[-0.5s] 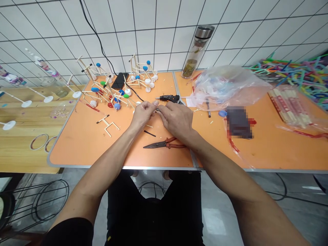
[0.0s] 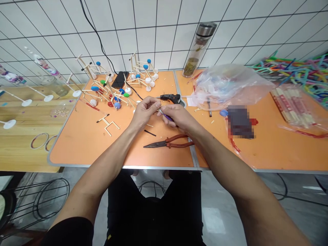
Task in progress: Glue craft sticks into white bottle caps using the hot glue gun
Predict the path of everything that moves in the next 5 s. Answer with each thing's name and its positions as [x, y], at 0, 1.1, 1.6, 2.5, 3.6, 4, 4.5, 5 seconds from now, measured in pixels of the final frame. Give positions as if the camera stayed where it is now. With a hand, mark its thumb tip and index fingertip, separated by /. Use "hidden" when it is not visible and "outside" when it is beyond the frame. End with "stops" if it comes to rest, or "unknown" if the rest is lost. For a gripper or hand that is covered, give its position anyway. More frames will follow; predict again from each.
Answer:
white bottle cap: [157, 106] [157, 104] [153, 101] [157, 103] [158, 101] [154, 99] [154, 99] [157, 100]
small purple-handled craft knife: [166, 116] [165, 111] [164, 109] [165, 109] [161, 107] stops
left hand: [164, 102]/[159, 105] [160, 97]/[157, 101] [153, 96]/[152, 97] [160, 100]/[157, 98] [163, 101]/[157, 95] [157, 98]/[153, 94] [153, 98]/[154, 93] [158, 100]/[157, 95]
right hand: [158, 104]/[158, 117] [157, 102]/[158, 114] [159, 107]/[158, 107] [161, 106]/[160, 108] [157, 102]/[158, 112] [157, 105]/[154, 109] [163, 106]/[159, 103] [163, 107]/[160, 104]

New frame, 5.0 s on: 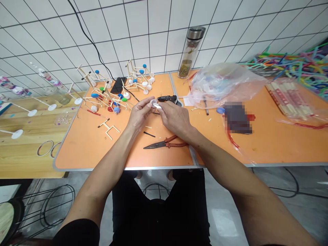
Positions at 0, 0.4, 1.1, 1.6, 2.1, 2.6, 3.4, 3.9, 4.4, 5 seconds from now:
white bottle cap: [154, 103] [155, 104] hidden hidden hidden [147, 101] [150, 102] stops
left hand: [154, 102]/[153, 98] [158, 105]/[155, 100] [159, 105]/[154, 106] [155, 104]/[151, 108] [156, 103]/[152, 107] [148, 96]/[144, 98] [150, 99]/[150, 97] [154, 103]/[153, 99] [151, 100]/[148, 97] [153, 101]/[150, 98]
right hand: [160, 109]/[157, 106] [158, 108]/[157, 112] [157, 109]/[159, 117] [156, 111]/[155, 113] [156, 110]/[155, 114] [157, 102]/[159, 114] [159, 107]/[157, 106] stops

